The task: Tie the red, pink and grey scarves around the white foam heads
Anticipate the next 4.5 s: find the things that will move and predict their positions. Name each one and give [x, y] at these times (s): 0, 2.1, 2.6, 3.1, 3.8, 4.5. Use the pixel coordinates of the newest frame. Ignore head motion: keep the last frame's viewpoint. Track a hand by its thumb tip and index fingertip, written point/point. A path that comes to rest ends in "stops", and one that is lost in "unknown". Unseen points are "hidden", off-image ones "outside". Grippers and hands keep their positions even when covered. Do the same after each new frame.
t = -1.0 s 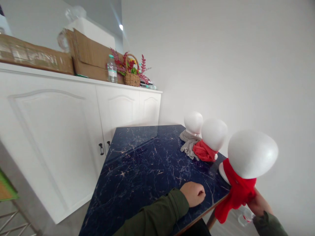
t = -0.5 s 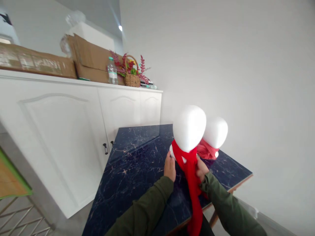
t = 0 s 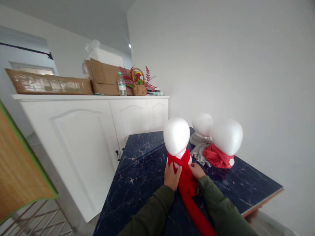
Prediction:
white foam head: [176, 139] [182, 142] [182, 142] [182, 142] [182, 140] [132, 134]
red scarf: [186, 179] [204, 195] [176, 190] [162, 178] [169, 181] [169, 181]
left hand: [180, 168]/[174, 163] outside/[230, 235] [155, 148]/[158, 146] [157, 154]/[157, 149] [182, 161]/[177, 150] [135, 148]/[132, 145]

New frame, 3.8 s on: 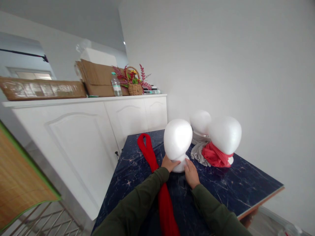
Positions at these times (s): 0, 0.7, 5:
white foam head: [178, 141] [126, 137] [125, 125]
pink scarf: [215, 155] [215, 155] outside
left hand: [179, 162]/[174, 151] [131, 150]/[128, 147] [157, 155]/[158, 153]

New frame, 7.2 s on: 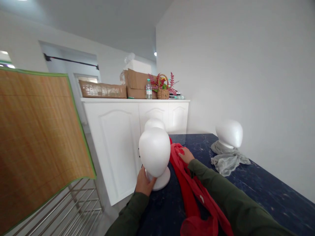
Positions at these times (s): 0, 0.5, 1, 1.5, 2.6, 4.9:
white foam head: [229, 134] [229, 134] [229, 134] [239, 138] [245, 152] [245, 152]
pink scarf: [201, 192] [200, 178] stops
grey scarf: [228, 160] [227, 160] [227, 160] [237, 177] [232, 197] hidden
left hand: [155, 175]/[147, 163] [161, 202]/[151, 188] [239, 217]/[237, 195] [215, 184]/[212, 193] [225, 196]/[224, 199] [243, 219]/[246, 199]

